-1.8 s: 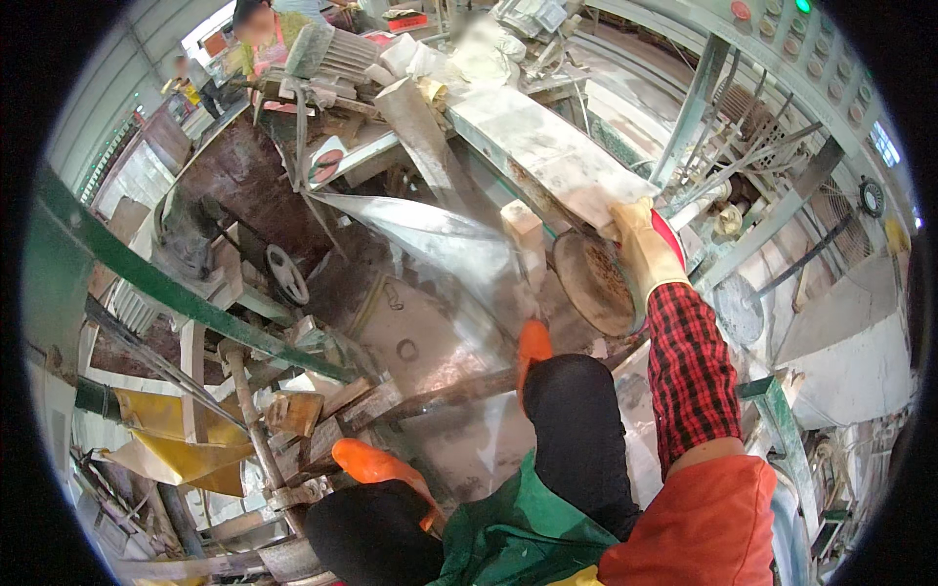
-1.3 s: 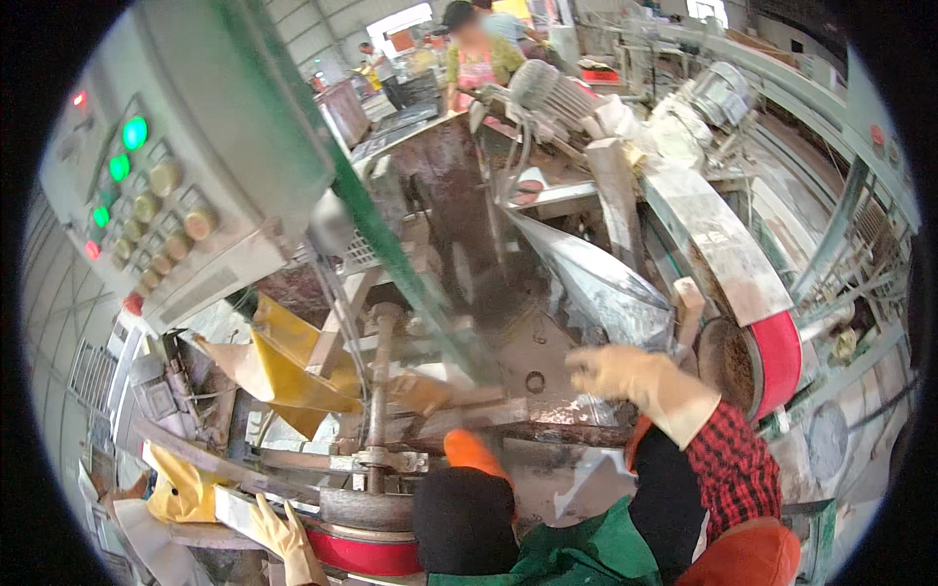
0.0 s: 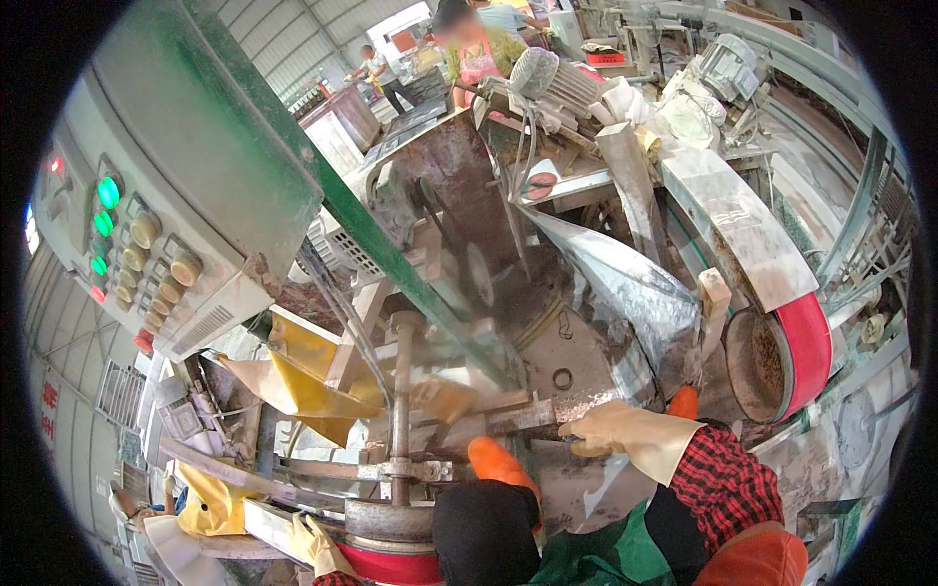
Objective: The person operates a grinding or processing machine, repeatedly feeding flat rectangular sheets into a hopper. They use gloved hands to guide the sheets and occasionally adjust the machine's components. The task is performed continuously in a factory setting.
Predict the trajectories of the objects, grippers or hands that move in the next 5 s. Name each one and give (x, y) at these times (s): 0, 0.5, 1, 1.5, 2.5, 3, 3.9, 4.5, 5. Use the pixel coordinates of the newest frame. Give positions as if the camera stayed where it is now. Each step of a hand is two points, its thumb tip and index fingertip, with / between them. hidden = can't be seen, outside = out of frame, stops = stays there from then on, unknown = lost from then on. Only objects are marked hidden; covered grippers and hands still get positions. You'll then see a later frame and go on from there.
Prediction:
flat rectangular pale sheet: hidden hidden (294, 539) (294, 539) (294, 539) (294, 539) (310, 546) (270, 531) (410, 416)
left hand: (308, 518)/(296, 516) (314, 519)/(297, 516) (316, 522)/(297, 519) (322, 521)/(302, 519) (332, 523)/(308, 519) (336, 524)/(312, 520) (331, 525)/(322, 527) (294, 534)/(284, 529) (393, 447)/(374, 400)
right hand: (577, 450)/(564, 432) (576, 444)/(569, 431) (574, 446)/(565, 429) (578, 442)/(565, 426) (575, 441)/(570, 430) (575, 441)/(573, 430) (593, 432)/(591, 424) (593, 429)/(585, 415) (543, 410)/(529, 397)

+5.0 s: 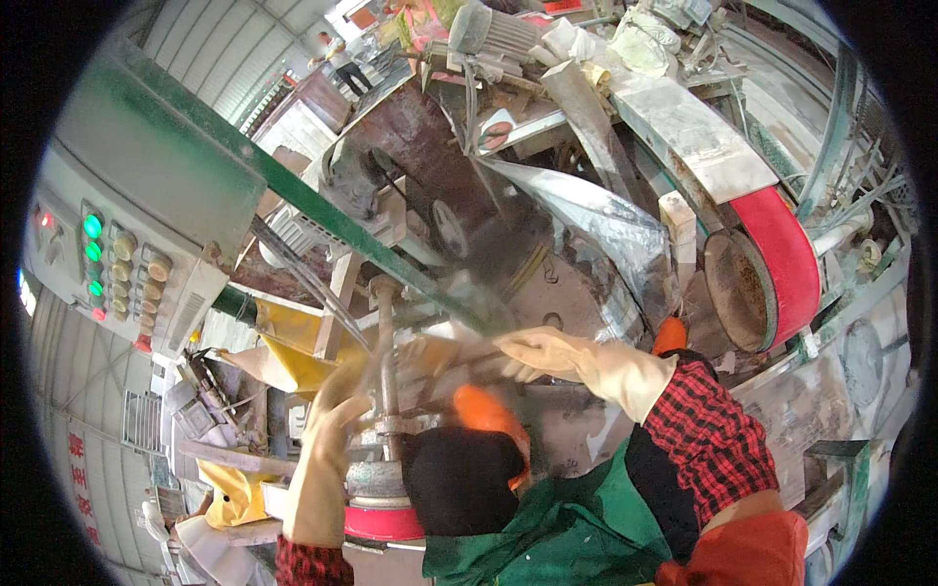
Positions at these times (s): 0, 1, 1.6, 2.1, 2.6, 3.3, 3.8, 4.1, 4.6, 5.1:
flat rectangular pale sheet: (366, 366) (743, 201) (745, 207) (738, 192) stops
left hand: (361, 400)/(346, 360) (326, 475)/(314, 469) (330, 498)/(318, 495) (305, 488)/(286, 488) (315, 497)/(303, 496) stops
right hand: (504, 350)/(495, 340) (744, 213)/(767, 193) (749, 217)/(748, 221) (559, 378)/(557, 364) (560, 404)/(553, 390) (558, 405)/(545, 390) (556, 405)/(542, 391) (548, 405)/(536, 393) (549, 405)/(540, 391) (553, 398)/(540, 388)

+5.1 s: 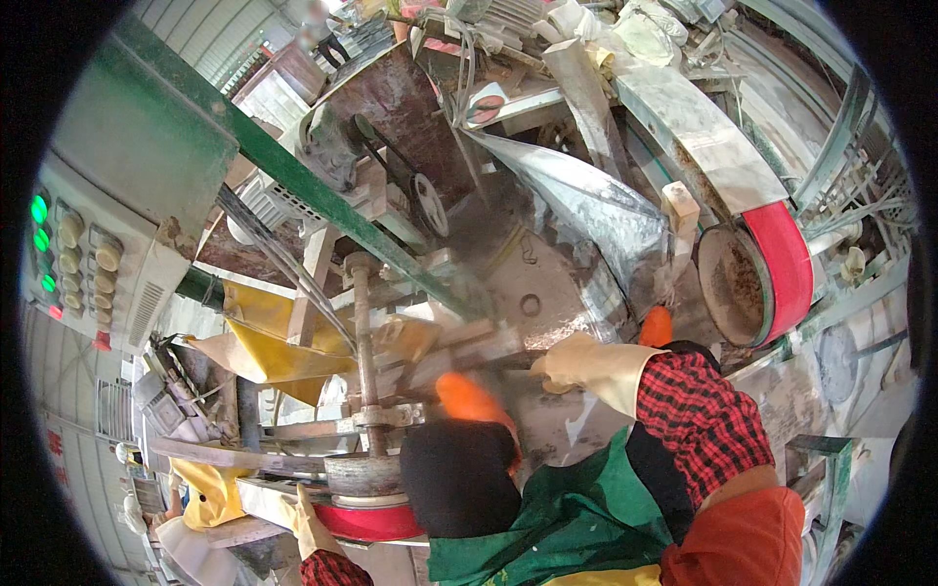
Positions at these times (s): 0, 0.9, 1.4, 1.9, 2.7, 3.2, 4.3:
flat rectangular pale sheet: (284, 508) (261, 497) (512, 267) (635, 201) (782, 218) (761, 213) (761, 213)
left hand: (297, 488)/(283, 488) (270, 501)/(272, 491) (507, 325)/(497, 247) (427, 330)/(414, 277) (322, 477)/(306, 474) (296, 482)/(273, 478) (300, 492)/(284, 486)
right hand: (550, 385)/(535, 374) (553, 377)/(545, 364) (518, 292)/(516, 265) (620, 222)/(636, 189) (777, 236)/(778, 242) (583, 299)/(586, 278) (589, 335)/(583, 321)

